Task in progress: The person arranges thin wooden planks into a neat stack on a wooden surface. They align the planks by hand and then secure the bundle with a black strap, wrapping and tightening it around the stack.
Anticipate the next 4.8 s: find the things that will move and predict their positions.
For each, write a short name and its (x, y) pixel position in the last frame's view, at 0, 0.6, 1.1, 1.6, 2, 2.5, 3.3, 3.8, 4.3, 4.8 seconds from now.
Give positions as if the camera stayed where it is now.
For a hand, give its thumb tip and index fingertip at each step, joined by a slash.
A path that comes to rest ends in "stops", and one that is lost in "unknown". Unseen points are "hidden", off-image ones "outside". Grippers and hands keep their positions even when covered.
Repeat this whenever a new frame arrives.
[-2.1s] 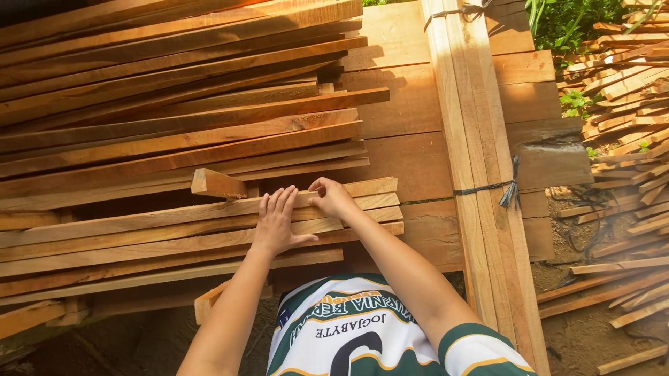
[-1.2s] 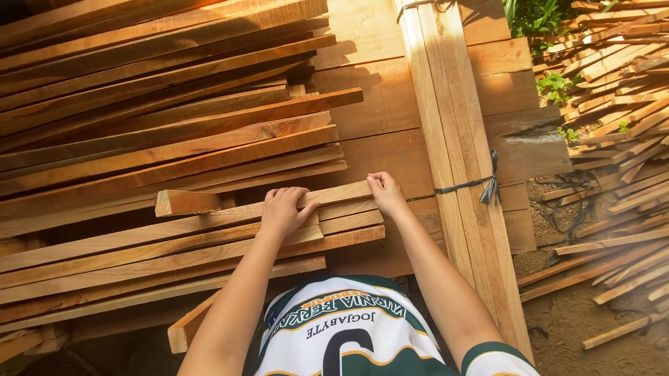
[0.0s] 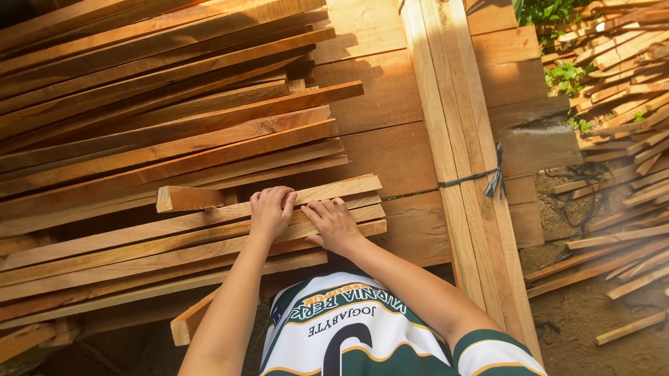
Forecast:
bunch of thin light wooden planks: (104, 254) (116, 256) (109, 255) (109, 252) (116, 252) (129, 254) (119, 243) (116, 244) (108, 244) (108, 244)
pale yellowish thin wooden plank: (128, 292) (128, 292) (128, 292) (128, 292) (128, 292) (128, 292) (128, 292) (128, 292) (130, 282) (134, 278)
left hand: (295, 195)/(294, 192) (298, 198)/(292, 192) (297, 197)/(290, 191) (298, 197)/(291, 192) (300, 196)/(292, 193) (277, 202)/(269, 192) (154, 266)/(132, 231) (152, 266)/(129, 230) (127, 288)/(117, 271) (94, 299)/(87, 292)
right hand: (311, 239)/(303, 206) (371, 219)/(372, 187) (363, 168)/(362, 169) (371, 168)/(372, 172) (377, 168)/(376, 169) (311, 206)/(318, 188) (219, 257)/(219, 215) (202, 261)/(212, 218) (42, 312)/(52, 282) (123, 300)/(115, 289)

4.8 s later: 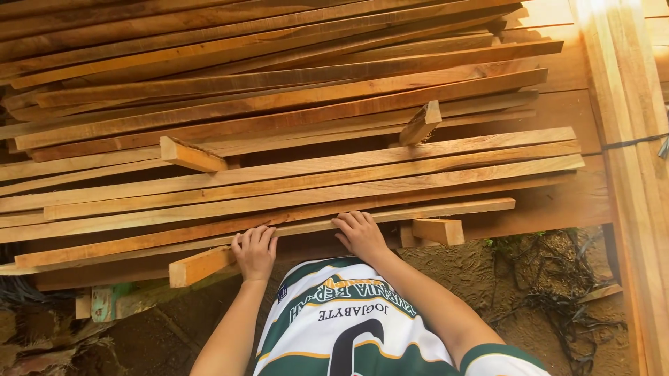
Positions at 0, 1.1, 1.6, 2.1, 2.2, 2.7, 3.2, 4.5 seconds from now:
bunch of thin light wooden planks: (272, 188) (272, 188) (272, 188) (272, 188) (272, 188) (272, 188) (272, 188) (274, 206)
pale yellowish thin wooden plank: (272, 232) (292, 222) (289, 217) (283, 218) (284, 217) (305, 214) (307, 212) (308, 238)
left hand: (277, 238)/(274, 229) (289, 236)/(278, 201) (282, 226)/(278, 208) (285, 228)/(280, 201) (285, 227)/(280, 201) (284, 227)/(279, 200) (286, 222)/(279, 194) (258, 206)/(287, 213)
right hand: (336, 233)/(333, 220) (341, 222)/(339, 207) (343, 216)/(342, 198) (344, 216)/(345, 200) (344, 217)/(347, 199) (366, 214)/(366, 196) (359, 217)/(355, 183) (291, 159)/(314, 159)

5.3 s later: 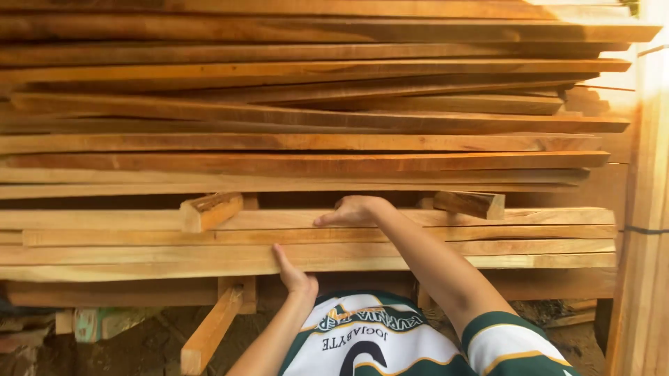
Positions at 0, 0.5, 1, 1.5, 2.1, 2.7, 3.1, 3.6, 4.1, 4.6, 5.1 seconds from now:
bunch of thin light wooden planks: (287, 244) (284, 244) (289, 241) (293, 241) (284, 244) (292, 242) (279, 238) (293, 239) (282, 239) (261, 238) (249, 244)
pale yellowish thin wooden plank: (314, 265) (309, 258) (312, 250) (313, 252) (307, 264) (314, 255) (303, 252) (314, 259) (306, 249) (306, 249) (305, 259)
left hand: (273, 241)/(276, 247) (273, 238)/(279, 245) (273, 241)/(284, 248) (261, 247)/(281, 249) (264, 236)/(280, 251) (274, 251)/(284, 252) (364, 243)/(362, 252) (355, 230)/(360, 244) (354, 285)/(339, 277) (184, 278)/(180, 287) (143, 242)/(177, 245)
right hand: (313, 226)/(336, 216) (316, 224)/(341, 213) (316, 227)/(345, 209) (336, 232)/(349, 213) (319, 225)/(354, 223) (344, 221)/(357, 215) (366, 221)/(390, 213) (373, 221)/(395, 216) (364, 219)/(372, 203) (191, 274)/(179, 238) (138, 220)/(188, 217)

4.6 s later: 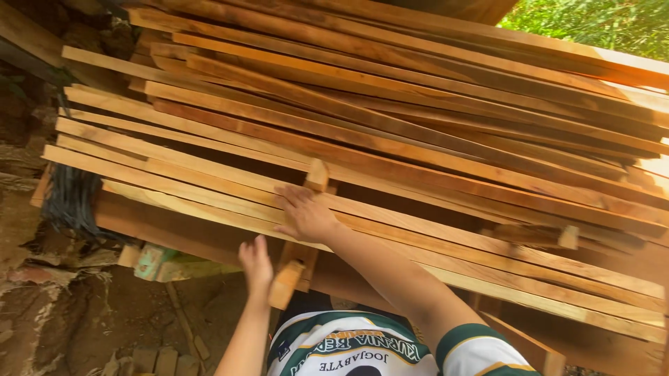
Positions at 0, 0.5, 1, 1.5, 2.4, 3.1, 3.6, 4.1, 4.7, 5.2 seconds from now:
bunch of thin light wooden planks: (334, 222) (318, 221) (325, 226) (319, 223) stops
pale yellowish thin wooden plank: (350, 251) (354, 259) (363, 264) (357, 261) (344, 256) (328, 241) stops
left hand: (259, 235)/(242, 246) (248, 190)/(261, 205) (225, 208)/(246, 212) (228, 212)/(248, 215) (229, 209)/(247, 216) (252, 187)/(242, 169) (245, 190)/(235, 178) (248, 179)/(235, 173) (249, 173)/(240, 166) (256, 204)/(248, 219)
right hand: (276, 231)/(275, 197) (244, 171)/(274, 185) (239, 174)/(264, 187) (216, 156)/(257, 176) (231, 165)/(263, 179) (254, 176)/(267, 182) (250, 175)/(265, 183) (246, 173)/(260, 180) (234, 158)/(247, 178) (240, 178)/(269, 189)

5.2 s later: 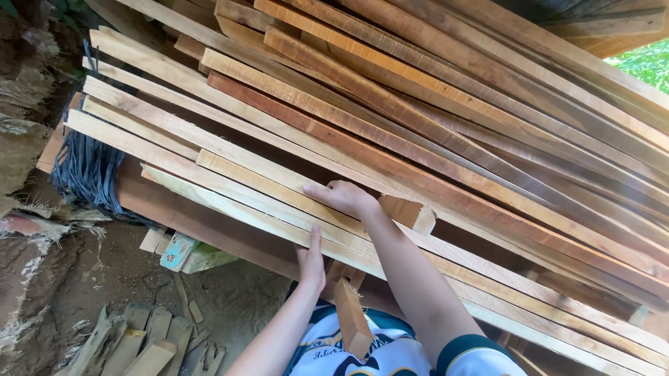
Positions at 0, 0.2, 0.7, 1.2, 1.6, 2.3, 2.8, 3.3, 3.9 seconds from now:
bunch of thin light wooden planks: (387, 249) (391, 251) (392, 250) (395, 253) (397, 260) (423, 260) (430, 257) (429, 255) (419, 255)
pale yellowish thin wooden plank: (402, 280) (407, 282) (409, 283) (413, 288) (416, 295) (442, 291) (453, 292) stops
left hand: (322, 220)/(300, 227) (314, 216)/(303, 226) (302, 217)/(302, 222) (321, 227)/(277, 232) (343, 267)/(355, 224) (483, 326)/(458, 315) (445, 256)/(423, 262) (448, 260)/(414, 264) (411, 280)/(436, 241)
right hand: (308, 190)/(328, 199) (305, 192)/(326, 198) (307, 191)/(321, 198) (337, 250)/(354, 208) (368, 279)/(378, 235) (485, 308)/(476, 313) (546, 318)/(505, 295) (557, 306)/(497, 299) (441, 299)/(472, 255)

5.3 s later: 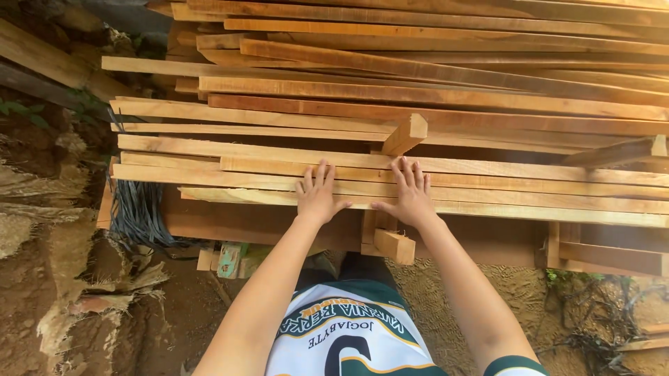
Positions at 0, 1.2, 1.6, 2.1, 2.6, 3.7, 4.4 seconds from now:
pale yellowish thin wooden plank: (429, 206) (424, 202) (426, 206) (429, 208) (426, 208) (416, 201) (415, 211)
left hand: (349, 203)/(332, 168) (300, 182)/(305, 191) (287, 207)/(304, 197) (293, 198)/(308, 191) (276, 207)/(294, 200) (278, 193)/(303, 190) (272, 206)/(300, 196)
right hand: (371, 208)/(392, 165) (299, 158)/(319, 160) (296, 158)/(311, 156) (298, 158)/(316, 164) (294, 153)/(313, 163) (296, 153)/(314, 161) (348, 223)/(340, 169)

